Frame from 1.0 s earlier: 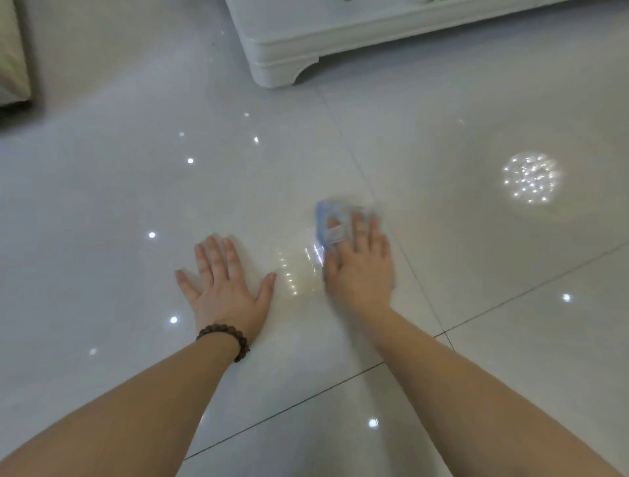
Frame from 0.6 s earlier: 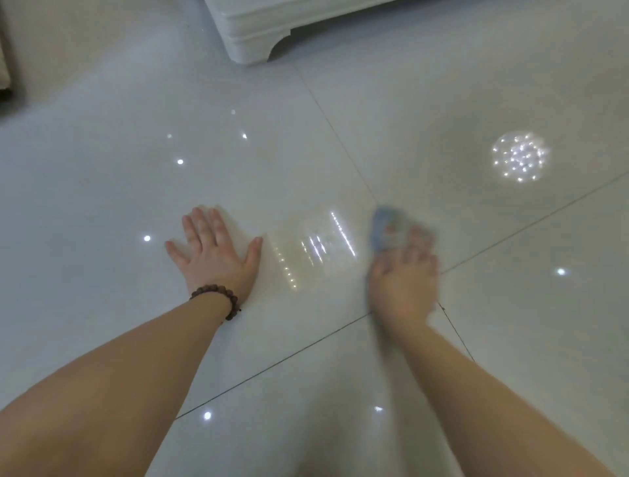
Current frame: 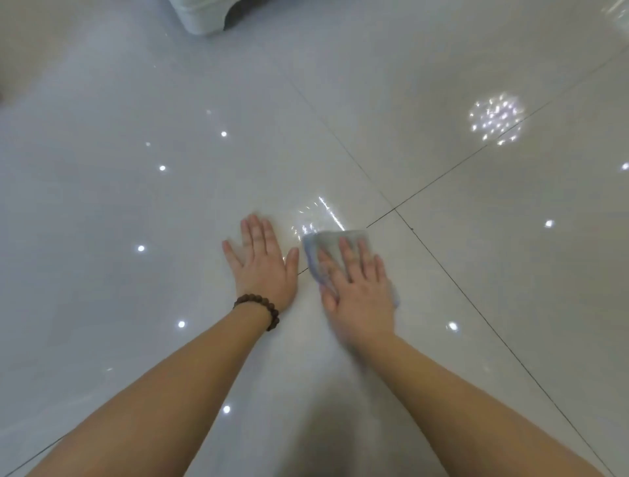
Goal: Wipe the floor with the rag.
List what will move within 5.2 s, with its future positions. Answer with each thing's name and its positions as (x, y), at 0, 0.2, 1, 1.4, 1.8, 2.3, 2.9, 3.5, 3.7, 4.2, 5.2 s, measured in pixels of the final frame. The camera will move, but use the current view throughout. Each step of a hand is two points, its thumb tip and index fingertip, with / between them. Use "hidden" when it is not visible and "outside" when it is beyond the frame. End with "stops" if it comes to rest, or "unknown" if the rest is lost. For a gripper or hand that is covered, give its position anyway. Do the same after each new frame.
light blue-gray rag: (339, 258) (405, 271) (460, 353) (473, 365) outside outside hidden hidden hidden hidden hidden
left hand: (291, 249)/(261, 221) (296, 254)/(261, 223) (353, 269)/(333, 230) (353, 270)/(331, 230) (353, 265)/(324, 225) outside/(612, 233) unknown
right hand: (327, 280)/(328, 245) (396, 295)/(399, 261) (448, 380)/(451, 343) (451, 383)/(463, 350) (585, 425)/(625, 422) outside unknown

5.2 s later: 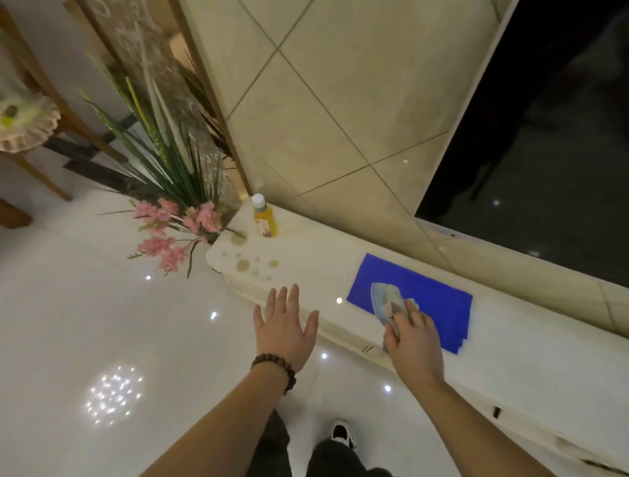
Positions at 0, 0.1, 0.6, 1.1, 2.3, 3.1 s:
light blue-gray rag: (388, 304) (382, 295) (332, 247) (316, 248) (316, 263) (322, 261)
left hand: (312, 306)/(292, 280) (310, 291)/(293, 266) (289, 237)/(286, 219) (315, 248)/(318, 247) (296, 253)/(293, 255) (317, 265)/(318, 249)
right hand: (389, 328)/(394, 305) (382, 315)/(388, 293) (327, 257)/(338, 249) (316, 244)/(314, 246) (340, 262)/(343, 261) (322, 266)/(338, 258)

